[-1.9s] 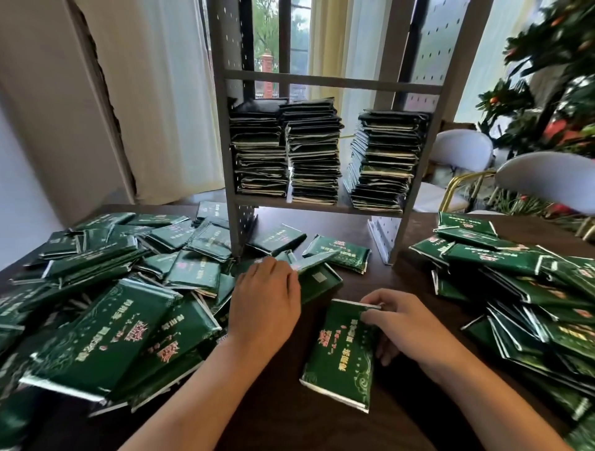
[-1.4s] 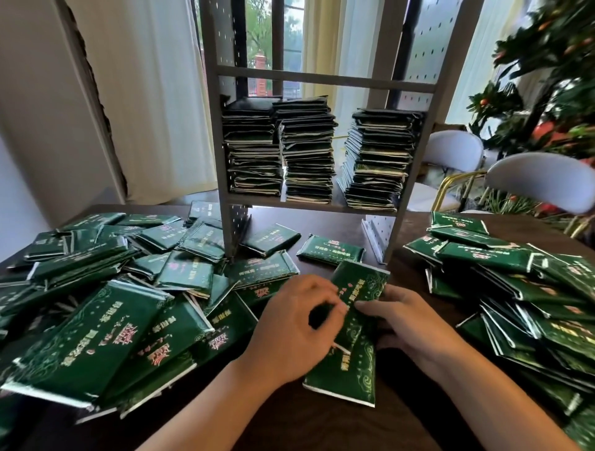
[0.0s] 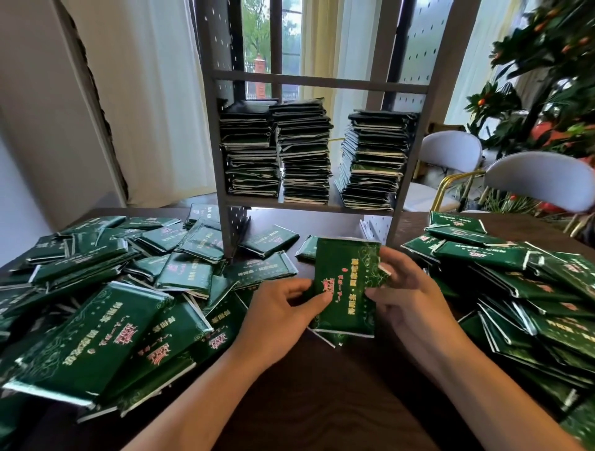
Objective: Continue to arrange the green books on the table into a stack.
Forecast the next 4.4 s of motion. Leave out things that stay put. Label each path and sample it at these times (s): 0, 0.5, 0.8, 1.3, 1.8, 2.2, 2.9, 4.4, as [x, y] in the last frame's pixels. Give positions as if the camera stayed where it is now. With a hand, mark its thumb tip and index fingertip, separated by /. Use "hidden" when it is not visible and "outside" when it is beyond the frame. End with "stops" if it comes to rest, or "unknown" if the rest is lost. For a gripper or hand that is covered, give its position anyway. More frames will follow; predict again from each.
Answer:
stack of green packets: [342, 312] [351, 302] [350, 339] [350, 332] [355, 344] [364, 342] [347, 319] [350, 319]
green packet: [346, 286] [354, 290] [354, 333] [355, 326] [364, 340] [373, 340] hidden hidden
green packet: [262, 271] [262, 271] [269, 270] [290, 269] [335, 310] [346, 307] [345, 315] hidden
green packet: hidden hidden hidden hidden [252, 284] [252, 284] [270, 283] [347, 311]
left hand: [330, 292]/[334, 288] [315, 288]/[318, 278] [276, 284]/[267, 259] [282, 277]/[288, 266] [330, 288]/[336, 286] [333, 300]/[325, 273] [275, 288]/[260, 266] [303, 302]/[308, 296]
right hand: [364, 297]/[366, 254] [360, 290]/[355, 271] [349, 320]/[340, 303] [350, 313]/[346, 291] [352, 310]/[345, 289] [356, 303]/[346, 281] [343, 311]/[346, 282] [348, 306]/[348, 283]

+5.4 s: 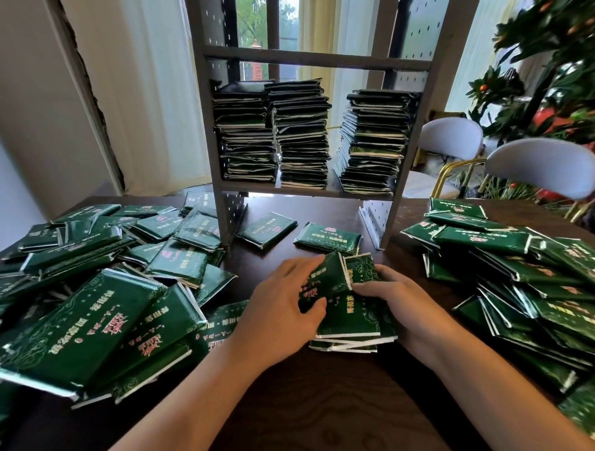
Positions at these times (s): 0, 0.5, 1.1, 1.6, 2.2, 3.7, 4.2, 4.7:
stack of green packets: [357, 314] [351, 306] [352, 310] [351, 308] [351, 305] [340, 277] [352, 297] [373, 282]
green packet: [327, 279] [324, 261] [312, 259] [308, 254] [313, 252] [338, 279] [352, 292] [373, 276]
green packet: [327, 238] [327, 238] [327, 238] [327, 238] [327, 238] [327, 238] [327, 238] [368, 236]
left hand: [325, 297]/[330, 253] [306, 277]/[319, 260] [285, 276]/[309, 261] [294, 275]/[310, 255] [307, 260]/[305, 253] [333, 308]/[327, 257] [301, 289]/[291, 260] [326, 251]/[334, 225]
right hand: [350, 289]/[344, 274] [349, 288]/[344, 274] [350, 289]/[344, 274] [350, 288]/[344, 274] [349, 288]/[343, 274] [333, 296]/[335, 252] [351, 286]/[359, 261] [382, 269]/[394, 248]

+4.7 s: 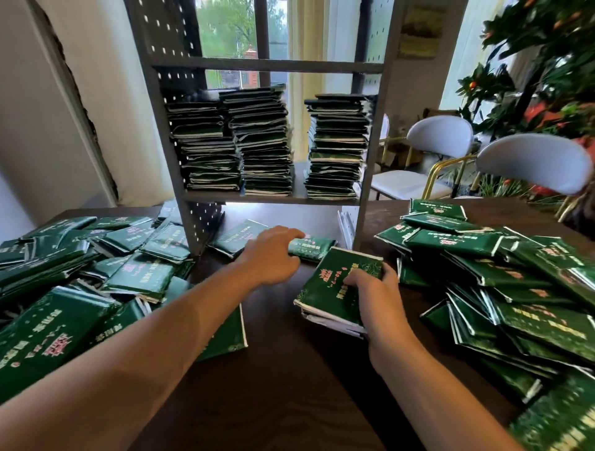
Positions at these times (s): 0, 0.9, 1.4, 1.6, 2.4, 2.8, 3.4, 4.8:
stack of green packets: [338, 290] [333, 289] [320, 292] [317, 299] [300, 312] [303, 312] [302, 310] [300, 306]
green packet: [338, 285] [333, 284] [320, 288] [323, 292] hidden hidden hidden hidden
green packet: [309, 247] [270, 293] [258, 260] [277, 278] [296, 311] [299, 311] [299, 309] hidden
green packet: [223, 335] [223, 335] [223, 335] [223, 335] [191, 370] [184, 364] [219, 304] [297, 304]
left hand: [295, 259]/[304, 232] [277, 298]/[266, 261] [248, 252]/[240, 225] [275, 283]/[266, 252] [191, 371]/[233, 307] [196, 369]/[205, 327] [215, 271]/[227, 238] [276, 308]/[270, 317]
right hand: [345, 278]/[361, 254] [340, 276]/[355, 254] [326, 283]/[337, 257] [317, 287]/[322, 259] [291, 298]/[300, 274] [293, 298]/[301, 274] [293, 297]/[302, 275] [303, 270]/[302, 267]

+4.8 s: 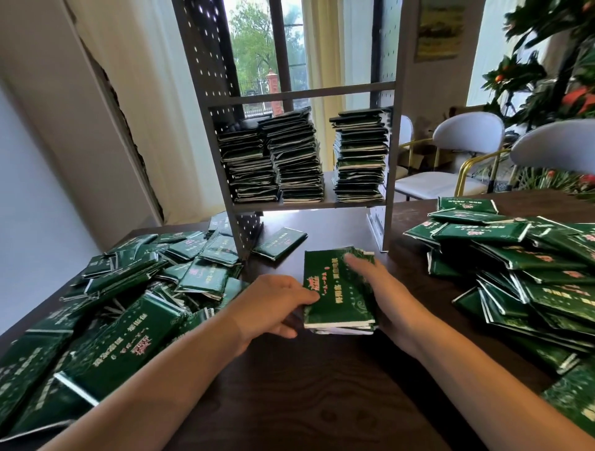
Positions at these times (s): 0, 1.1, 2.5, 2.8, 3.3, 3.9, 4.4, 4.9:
stack of green packets: [339, 294] [334, 303] [329, 305] [329, 305] [333, 302] [336, 302] [338, 314] [317, 307]
green packet: [337, 286] [332, 292] [326, 298] [327, 296] [330, 294] [332, 293] [340, 296] hidden
green packet: [280, 244] [280, 244] [302, 246] [296, 259] [284, 299] [280, 296] [289, 268] [314, 302]
left hand: [318, 295]/[314, 303] [302, 277]/[307, 285] [297, 265]/[292, 237] [295, 278]/[299, 268] [291, 317]/[276, 283] [273, 316]/[271, 287] [288, 230]/[289, 232] [312, 267]/[311, 269]
right hand: [339, 263]/[338, 262] [332, 289]/[351, 250] [333, 290]/[348, 258] [332, 288]/[346, 260] [336, 290]/[348, 263] [334, 288]/[348, 257] [334, 290]/[342, 257] [331, 275]/[327, 255]

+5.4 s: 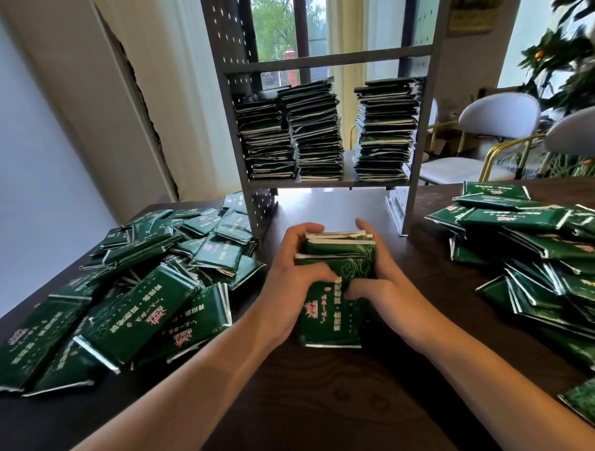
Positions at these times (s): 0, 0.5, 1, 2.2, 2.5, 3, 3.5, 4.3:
stack of green packets: [335, 288] [335, 294] [345, 298] [341, 296] [341, 296] [342, 294] [341, 295] [342, 306]
green packet: [332, 302] [334, 307] [345, 298] [341, 296] [341, 296] [342, 294] [341, 295] [342, 302]
green packet: [138, 314] [138, 314] [138, 314] [158, 420] outside stops
green packet: [218, 255] [218, 255] [218, 255] [218, 255] [232, 258] [284, 273] [290, 271] [342, 254]
left hand: [334, 280]/[329, 232] [349, 282]/[327, 248] [313, 248]/[314, 260] [258, 283]/[239, 259] [254, 287]/[244, 255] [300, 300]/[297, 258] [287, 281]/[291, 271] [332, 246]/[346, 255]
right hand: [341, 291]/[349, 217] [347, 303]/[340, 222] [341, 287]/[344, 245] [335, 281]/[349, 241] [336, 280]/[346, 245] [336, 280]/[345, 243] [336, 280]/[342, 248] [339, 276]/[341, 244]

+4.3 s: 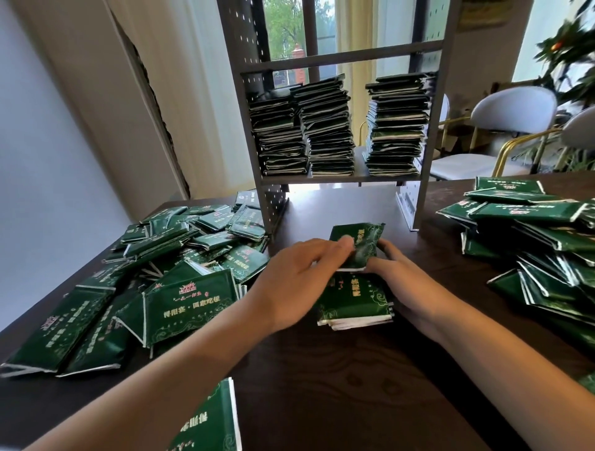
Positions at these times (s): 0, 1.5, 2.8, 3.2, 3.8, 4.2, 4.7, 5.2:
stack of green packets: [354, 298] [354, 287] [339, 302] [342, 294] [342, 296] [341, 306] [338, 304] [331, 293]
green packet: [355, 245] [356, 269] [336, 290] [342, 281] [345, 281] [348, 290] hidden hidden
green packet: [190, 305] [190, 305] [257, 304] [271, 246] [300, 233] [302, 231] [333, 271] [329, 267]
left hand: [345, 237]/[359, 247] [346, 258]/[345, 269] [255, 334]/[271, 268] [278, 254]/[271, 236] [285, 253]/[281, 196] [280, 184]/[275, 154] [331, 233]/[315, 239] [321, 269]/[336, 270]
right hand: [352, 268]/[352, 238] [348, 259]/[349, 249] [330, 277]/[337, 259] [336, 268]/[341, 255] [338, 266]/[345, 255] [337, 267]/[345, 252] [341, 264]/[342, 251] [364, 245]/[346, 281]

